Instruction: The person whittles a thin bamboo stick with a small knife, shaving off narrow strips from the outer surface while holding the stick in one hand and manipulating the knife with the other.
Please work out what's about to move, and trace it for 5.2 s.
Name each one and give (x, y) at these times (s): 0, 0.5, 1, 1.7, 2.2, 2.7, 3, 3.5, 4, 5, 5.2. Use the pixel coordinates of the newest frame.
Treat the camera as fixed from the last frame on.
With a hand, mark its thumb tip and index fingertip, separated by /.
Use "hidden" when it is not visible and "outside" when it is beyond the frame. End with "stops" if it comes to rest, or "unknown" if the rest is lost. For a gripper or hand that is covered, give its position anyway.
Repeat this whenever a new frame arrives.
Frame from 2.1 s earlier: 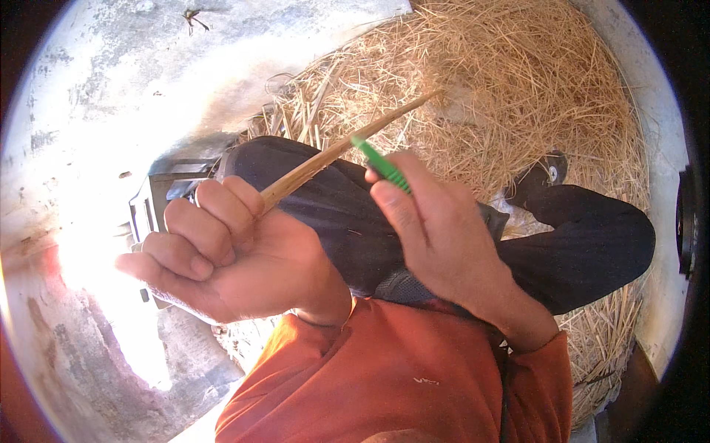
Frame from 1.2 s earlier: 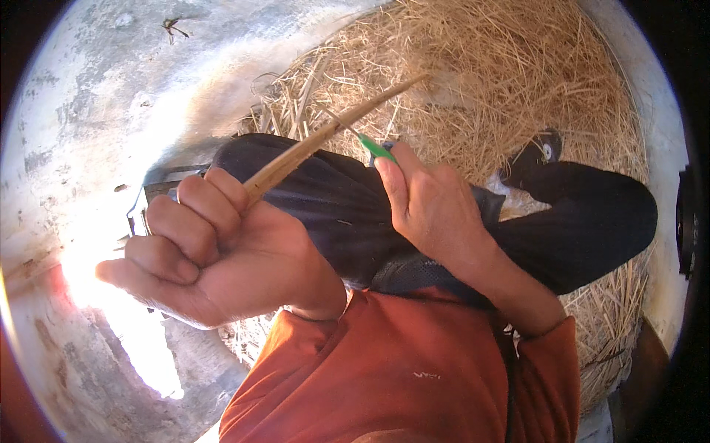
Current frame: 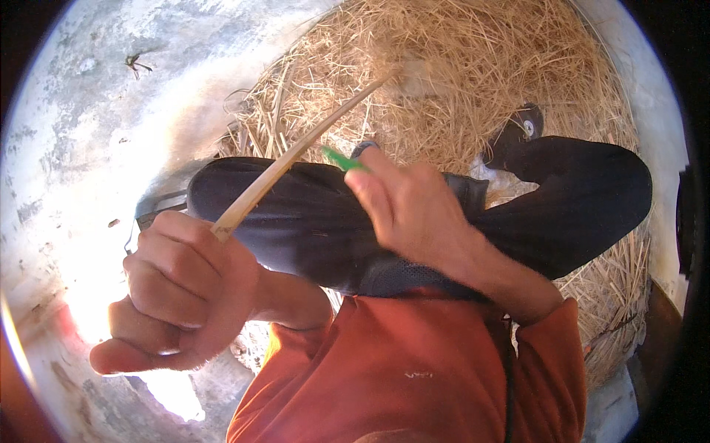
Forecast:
thin bamboo stick: (291, 156) (304, 160) (291, 147) (273, 141) (281, 142) (312, 140) (305, 144) (285, 158) (271, 169) (299, 149) (298, 150)
small green-handled knife: (333, 156) (347, 152) (368, 118) (323, 121) (347, 122) (367, 113) (379, 106) (373, 71) (315, 192) (372, 117) (364, 118)
left hand: (91, 358)/(179, 347) (115, 383)/(193, 350) (101, 360)/(174, 334) (105, 290)/(148, 289) (113, 316)/(165, 307) (129, 363)/(189, 342) (120, 350)/(181, 332) (141, 375)/(202, 337) (141, 383)/(202, 342) (129, 362)/(188, 334) (130, 353)/(185, 328)
right hand: (352, 181)/(370, 177) (361, 168)/(380, 171) (373, 138)/(387, 143) (340, 138)/(357, 141) (360, 136)/(371, 142) (384, 121)/(394, 132) (396, 112)/(407, 121) (389, 85)/(406, 110) (334, 205)/(362, 210) (378, 130)/(392, 146) (376, 125)/(391, 144)

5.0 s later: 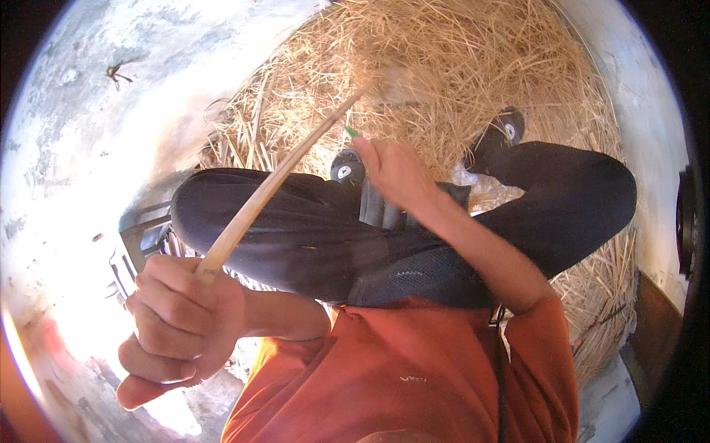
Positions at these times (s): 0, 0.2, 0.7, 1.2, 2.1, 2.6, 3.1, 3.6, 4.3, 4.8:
thin bamboo stick: (280, 175) (278, 174) (259, 169) (243, 192) (247, 193) (252, 189) (244, 187) (193, 249) (208, 220) (228, 206)
small green-handled knife: (351, 132) (343, 132) (400, 84) (269, 199) (286, 190) (296, 188) (293, 176) (306, 176) (342, 144) (352, 126)
left hand: (132, 393)/(186, 364) (130, 384)/(182, 357) (111, 349)/(153, 335) (125, 354)/(168, 341) (124, 350)/(167, 341) (121, 359)/(170, 348) (113, 348)/(161, 341) (123, 332)/(168, 346) (122, 343)/(166, 346) (117, 359)/(164, 346)
right hand: (357, 145)/(371, 159) (356, 140)/(370, 157) (401, 95)/(411, 120) (295, 216)/(321, 228) (306, 209)/(333, 219) (312, 202)/(340, 212) (300, 206)/(330, 213) (316, 193)/(337, 201) (342, 165)/(361, 176) (364, 134)/(382, 148)

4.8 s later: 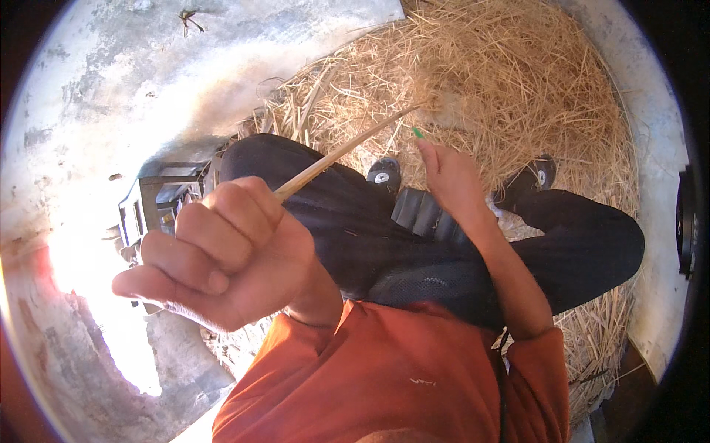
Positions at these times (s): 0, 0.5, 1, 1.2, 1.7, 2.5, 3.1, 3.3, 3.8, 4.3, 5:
thin bamboo stick: (336, 154) (346, 142) (352, 148) (359, 142) (362, 144) (357, 151) (361, 156) (343, 155) (328, 185) (339, 172) (334, 218)
small green-handled knife: (416, 132) (394, 140) (358, 156) (388, 157) (391, 169) (405, 135) (426, 124) (422, 114) (420, 106) (330, 202) (413, 164)
left hand: (131, 286)/(209, 281) (119, 249)/(185, 255) (119, 318)/(225, 289) (123, 324)/(226, 287) (128, 325)/(222, 297) (126, 282)/(207, 277) (121, 270)/(198, 272) (120, 257)/(186, 259) (132, 272)/(199, 275) (149, 292)/(230, 286) (176, 303)/(240, 303)
right hand: (427, 142)/(436, 160) (477, 149)/(482, 146) (381, 175)/(404, 200) (395, 181)/(411, 202) (393, 184)/(407, 202) (416, 147)/(425, 171) (427, 129)/(435, 152) (433, 133)/(444, 148) (425, 127)/(430, 160) (348, 241)/(383, 257) (419, 189)/(430, 202)

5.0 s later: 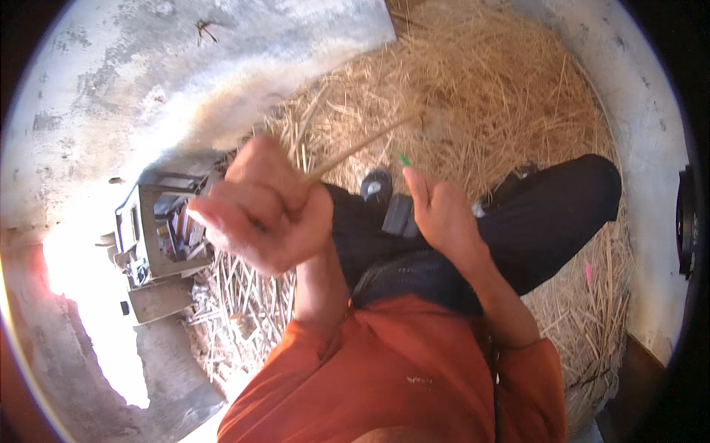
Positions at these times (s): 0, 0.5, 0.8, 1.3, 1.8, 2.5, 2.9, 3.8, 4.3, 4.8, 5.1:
thin bamboo stick: (349, 152) (352, 132) (359, 131) (349, 138) (342, 132) (356, 138) (341, 139) (352, 141) (342, 143) (332, 135) (334, 133)
small green-handled knife: (404, 161) (399, 160) (403, 146) (398, 144) (395, 137) (453, 152) (368, 134) (386, 158) (386, 152) (385, 136) (391, 135)
left hand: (208, 216)/(262, 231) (171, 225)/(259, 211) (162, 235)/(262, 218) (163, 234)/(240, 221) (141, 200)/(206, 205) (150, 212)/(216, 214) (156, 225)/(239, 221) (164, 236)/(233, 231) (158, 224)/(223, 225) (150, 200)/(211, 209) (148, 196)/(209, 205)
right hand: (410, 180)/(420, 196) (396, 176)/(409, 198) (397, 168)/(404, 179) (407, 154)/(415, 175) (401, 142)/(408, 167) (450, 153)/(452, 153) (380, 151)/(384, 168) (395, 167)/(403, 181) (396, 158)/(402, 173) (391, 143)/(403, 164) (396, 142)/(407, 166)

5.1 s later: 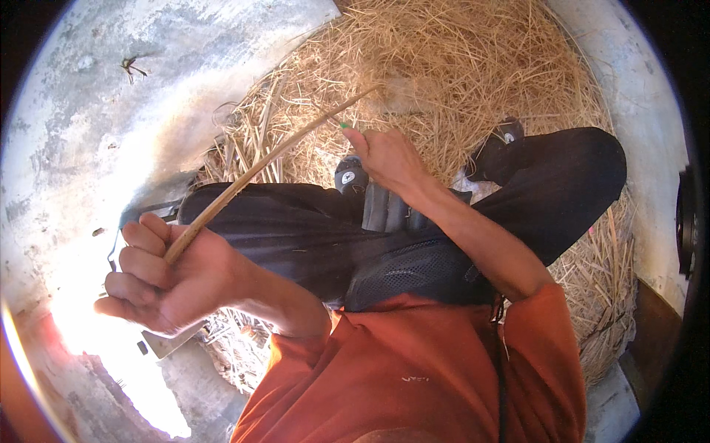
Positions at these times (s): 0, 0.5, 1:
thin bamboo stick: (261, 164) (264, 164) (250, 178)
small green-handled knife: (344, 125) (370, 115) (334, 119)
left hand: (105, 307)/(157, 294) (98, 293)/(151, 286) (112, 313)/(158, 299)
right hand: (350, 133)/(370, 153) (376, 119)/(389, 138) (348, 125)/(367, 150)

